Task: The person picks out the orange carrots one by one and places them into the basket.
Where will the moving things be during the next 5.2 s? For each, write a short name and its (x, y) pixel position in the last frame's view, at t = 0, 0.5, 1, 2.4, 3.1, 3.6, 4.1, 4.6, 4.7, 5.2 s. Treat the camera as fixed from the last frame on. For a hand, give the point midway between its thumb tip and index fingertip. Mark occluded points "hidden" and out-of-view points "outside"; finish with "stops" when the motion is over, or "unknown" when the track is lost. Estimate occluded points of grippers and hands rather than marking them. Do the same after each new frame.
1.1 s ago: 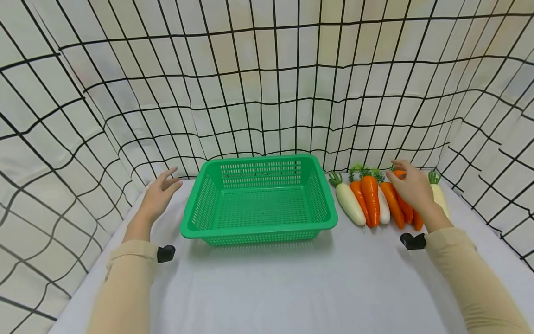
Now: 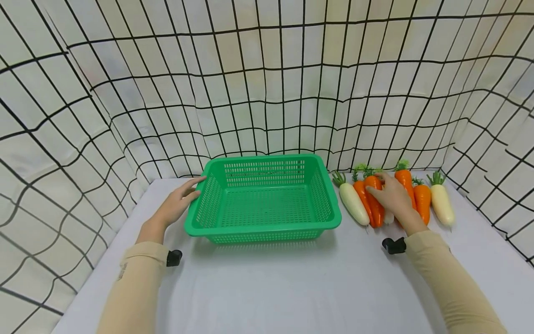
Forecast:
orange carrot: (375, 199) (376, 196) (377, 185) (310, 158) (287, 172) (289, 192) (294, 199) stops
right hand: (359, 180) (361, 177) (364, 163) (298, 139) (273, 153) (270, 174) (279, 184) stops

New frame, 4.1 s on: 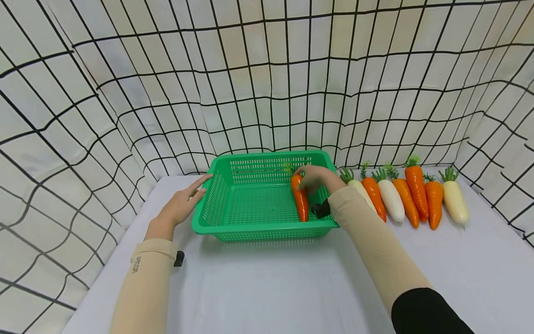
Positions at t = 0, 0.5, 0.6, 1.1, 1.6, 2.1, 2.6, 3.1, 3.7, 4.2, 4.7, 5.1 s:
orange carrot: (375, 197) (375, 197) (375, 197) (375, 197) (375, 197) (375, 197) (375, 197) (375, 197) (375, 197) (374, 191) (376, 185) (378, 171)
right hand: (285, 182) (287, 185) (287, 186) (287, 185) (290, 170) (323, 153) (346, 170) (354, 180) (354, 178) (354, 171) (362, 164) (366, 148)

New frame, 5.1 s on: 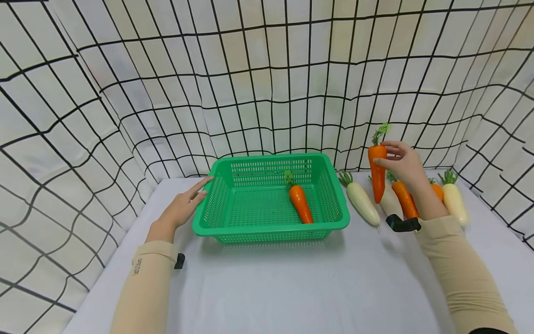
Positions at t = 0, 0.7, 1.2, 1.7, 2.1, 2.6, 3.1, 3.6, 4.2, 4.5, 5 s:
orange carrot: (378, 173) (357, 157) (329, 158) (300, 164) (283, 175) (278, 189) (278, 199) (281, 203) stops
right hand: (365, 150) (346, 133) (317, 136) (285, 146) (272, 156) (263, 169) (265, 182) (269, 189) (272, 181) (277, 164) (306, 158)

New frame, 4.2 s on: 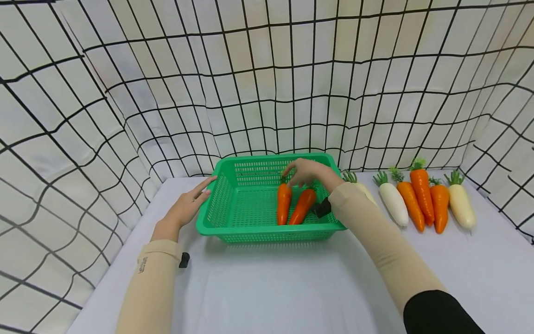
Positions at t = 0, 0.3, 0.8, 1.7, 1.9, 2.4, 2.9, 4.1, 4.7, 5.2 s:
orange carrot: (422, 194) (422, 194) (422, 194) (422, 194) (422, 194) (423, 194) (425, 193) (391, 157) (353, 152) (319, 155)
right hand: (275, 180) (281, 164) (309, 158) (398, 164) (405, 170) (406, 175) (411, 172) (376, 134) (340, 131) (306, 133)

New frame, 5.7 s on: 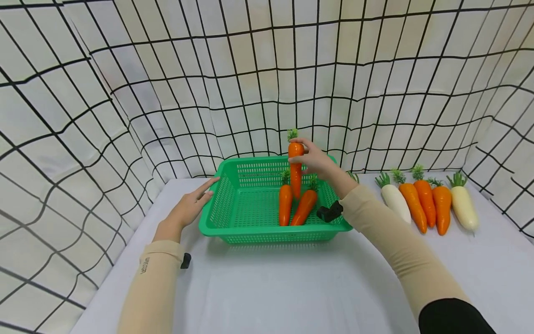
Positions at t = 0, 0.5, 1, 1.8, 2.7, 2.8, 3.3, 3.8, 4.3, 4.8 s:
orange carrot: (295, 169) (292, 182) (293, 190) (292, 206) (296, 207) stops
right hand: (280, 149) (276, 165) (279, 174) (281, 193) (286, 187) (286, 184) (313, 168) (355, 168) (388, 178) (395, 187)

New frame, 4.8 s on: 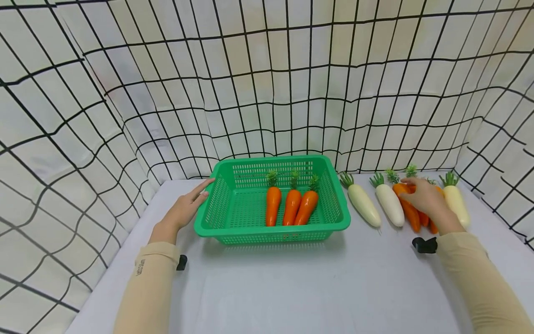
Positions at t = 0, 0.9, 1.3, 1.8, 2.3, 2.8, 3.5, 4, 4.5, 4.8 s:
light orange carrot: (408, 207) (408, 206) (409, 204) (412, 193) (406, 185) (378, 174) (334, 165) (309, 167) (285, 173) (279, 180)
right hand: (389, 187) (388, 190) (391, 187) (399, 176) (392, 165) (365, 153) (323, 144) (296, 147) (272, 155) (267, 163)

